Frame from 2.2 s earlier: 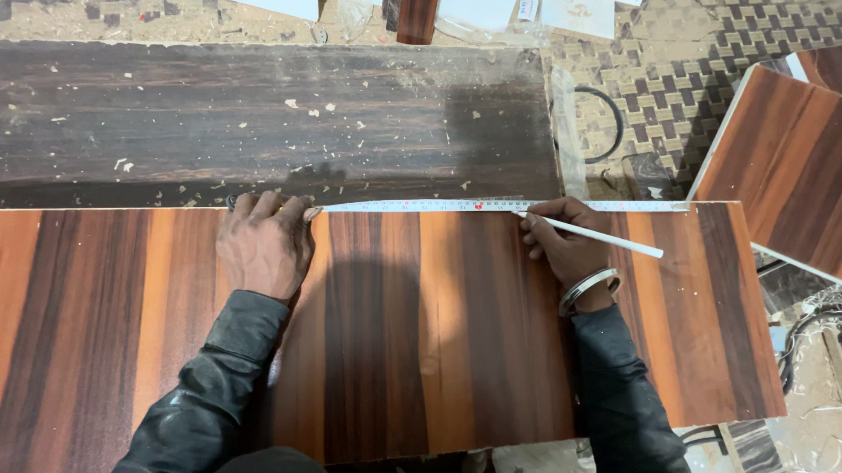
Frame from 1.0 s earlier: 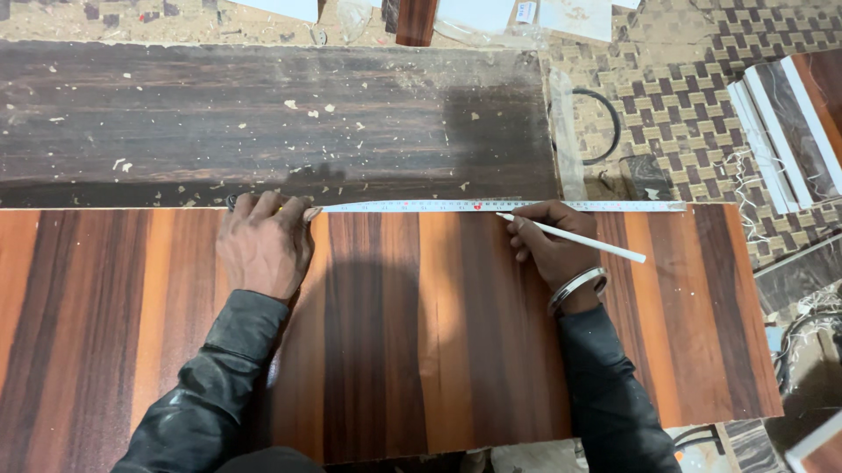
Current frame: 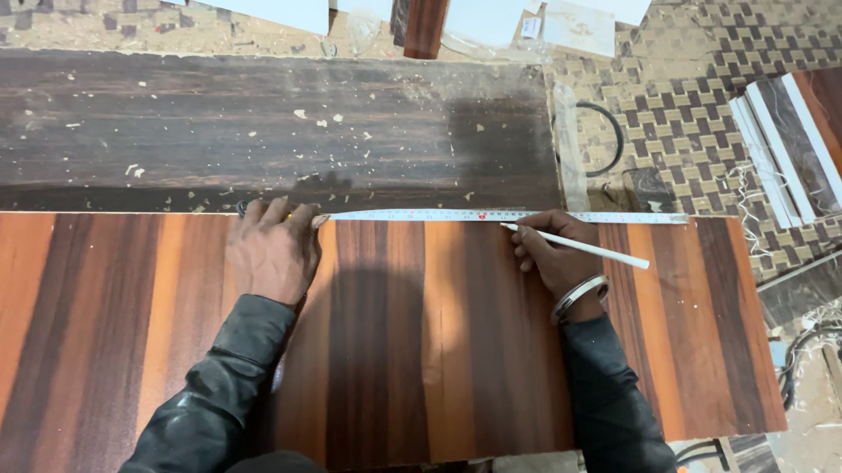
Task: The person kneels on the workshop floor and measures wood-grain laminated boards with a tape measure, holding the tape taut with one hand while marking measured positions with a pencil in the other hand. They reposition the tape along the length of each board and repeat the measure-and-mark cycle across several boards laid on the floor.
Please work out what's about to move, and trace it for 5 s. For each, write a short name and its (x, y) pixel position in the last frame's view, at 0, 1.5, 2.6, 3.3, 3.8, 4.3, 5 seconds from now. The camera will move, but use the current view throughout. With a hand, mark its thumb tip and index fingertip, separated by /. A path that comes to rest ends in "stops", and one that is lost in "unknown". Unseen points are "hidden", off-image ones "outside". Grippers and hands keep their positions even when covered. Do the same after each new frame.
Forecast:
yellow tape measure with white blade: (466, 214) (280, 215) (253, 227) (245, 222) stops
white pencil: (576, 244) (528, 242) (497, 243) (506, 233) (500, 240) (497, 243) (494, 246)
left hand: (312, 221)/(313, 211) (87, 220)/(91, 206) (62, 231)/(65, 226) (55, 224)/(54, 212) (49, 233)/(69, 206) (41, 232)/(33, 224) (26, 230)/(24, 219)
right hand: (524, 227)/(519, 226) (496, 201)/(500, 194) (477, 214)/(488, 212) (483, 212)/(479, 201) (478, 209)/(479, 212) (474, 206)/(480, 205) (483, 208)/(484, 206)

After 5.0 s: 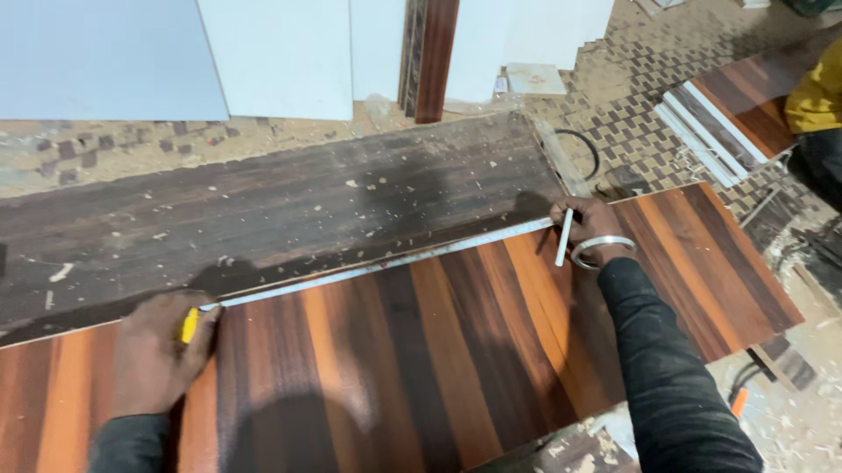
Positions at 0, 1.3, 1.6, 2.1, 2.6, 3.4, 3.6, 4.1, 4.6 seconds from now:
white pencil: (564, 238) (594, 234) (574, 245) (575, 247) (630, 275) (588, 240) (589, 244) (583, 235) (595, 221)
right hand: (548, 212)/(548, 211) (574, 188)/(570, 189) (561, 208)/(563, 199) (560, 214)/(560, 204) (633, 237)/(588, 224) (543, 207)/(538, 203) (545, 215)/(542, 212) stops

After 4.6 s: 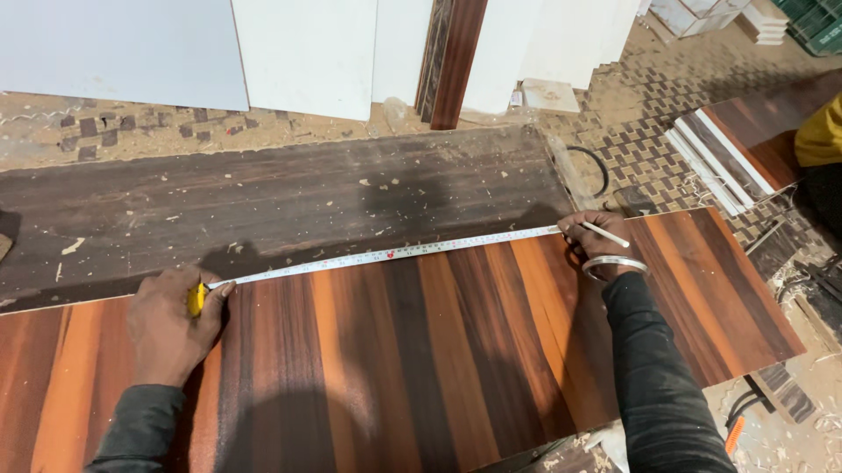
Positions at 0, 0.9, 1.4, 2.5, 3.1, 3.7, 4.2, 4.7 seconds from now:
white pencil: (604, 234) (610, 243) (606, 246) (596, 256) (614, 257) (552, 276) (481, 270) (502, 264)
right hand: (554, 218)/(554, 219) (565, 220)/(561, 218) (562, 221)/(559, 216) (559, 216)/(563, 221) (582, 208)/(571, 210) (531, 234)/(508, 249) (440, 257)/(431, 253) (460, 257)/(454, 251)

